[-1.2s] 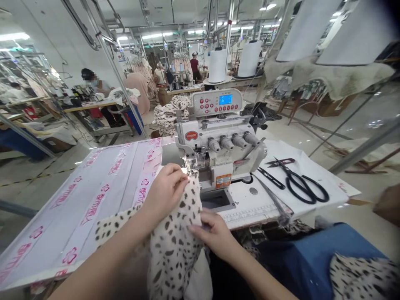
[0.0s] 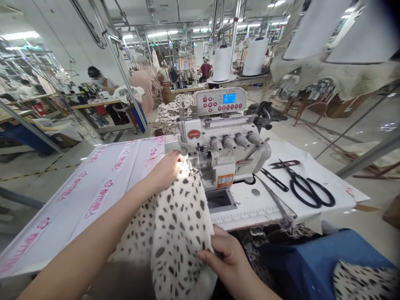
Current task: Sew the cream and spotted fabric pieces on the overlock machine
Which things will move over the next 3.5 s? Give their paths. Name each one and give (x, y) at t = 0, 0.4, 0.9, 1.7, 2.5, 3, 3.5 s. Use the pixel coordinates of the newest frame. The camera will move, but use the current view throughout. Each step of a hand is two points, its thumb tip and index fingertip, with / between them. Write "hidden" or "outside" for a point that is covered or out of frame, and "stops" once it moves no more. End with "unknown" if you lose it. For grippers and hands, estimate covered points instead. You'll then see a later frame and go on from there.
cream and spotted fleece fabric pieces: (177, 223) (172, 220) (170, 220) (148, 273) outside outside outside
left hand: (180, 162)/(182, 164) (177, 148)/(183, 147) outside outside/(112, 296) outside outside outside
right hand: (199, 250)/(209, 266) (194, 221)/(207, 232) (196, 276)/(192, 267) outside outside outside outside

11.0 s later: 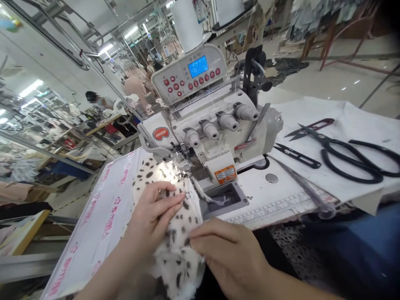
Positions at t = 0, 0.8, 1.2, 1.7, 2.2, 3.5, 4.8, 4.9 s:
cream and spotted fleece fabric pieces: (175, 221) (159, 237) (154, 223) (126, 190) (130, 186) (150, 208) (154, 205) (154, 202)
left hand: (174, 206)/(187, 196) (174, 207)/(179, 198) (170, 194)/(178, 188) (163, 202)/(168, 199) (162, 194)/(167, 193) (156, 192)/(168, 190) (165, 247)/(174, 226) (168, 248)/(182, 232)
right hand: (206, 245)/(190, 252) (196, 233)/(177, 238) (196, 216)/(178, 221) (181, 189)/(171, 198) (185, 196)/(176, 206) (191, 196)/(179, 195) (186, 238)/(184, 237) (187, 238)/(184, 238)

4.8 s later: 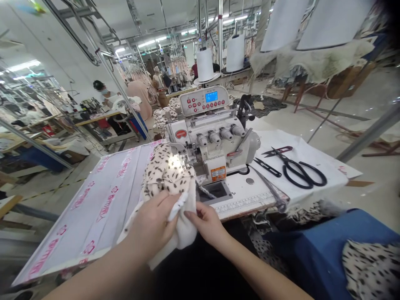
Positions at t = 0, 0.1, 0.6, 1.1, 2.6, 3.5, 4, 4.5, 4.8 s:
cream and spotted fleece fabric pieces: (168, 183) (168, 181) (164, 179) (172, 185) (167, 167) (151, 173) (159, 178) (160, 198) (160, 181)
left hand: (176, 209)/(184, 196) (180, 208)/(189, 200) (186, 199)/(194, 193) (165, 201)/(170, 190) (178, 183)/(189, 176) (179, 188)/(176, 190) (161, 208)/(158, 199) (192, 234)/(189, 227) (184, 203)/(190, 199)
right hand: (187, 212)/(184, 213) (187, 212)/(184, 214) (192, 204)/(194, 209) (196, 202)/(196, 192) (196, 198)/(193, 190) unknown

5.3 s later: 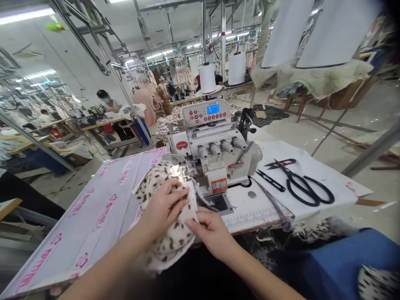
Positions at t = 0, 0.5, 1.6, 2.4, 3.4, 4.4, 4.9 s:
cream and spotted fleece fabric pieces: (168, 227) (166, 230) (169, 227) (167, 214) (164, 206) (177, 222) (175, 211)
left hand: (184, 200)/(190, 190) (183, 201)/(192, 191) (184, 197)/(190, 190) (181, 193)/(189, 186) (180, 240)/(182, 240) (180, 191)/(186, 187) (176, 176)/(179, 180)
right hand: (186, 220)/(194, 234) (184, 221)/(188, 234) (190, 217)/(207, 227) (188, 208)/(196, 216) (189, 235)/(191, 215) (197, 223)/(195, 231) (192, 203)/(198, 214)

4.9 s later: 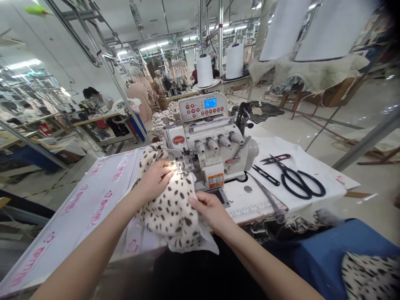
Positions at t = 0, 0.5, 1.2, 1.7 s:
cream and spotted fleece fabric pieces: (172, 207) (165, 194) (161, 214) (162, 217)
left hand: (173, 171)/(176, 175) (164, 233)/(169, 223) outside outside
right hand: (189, 199)/(195, 209) (186, 250)/(186, 235) outside outside

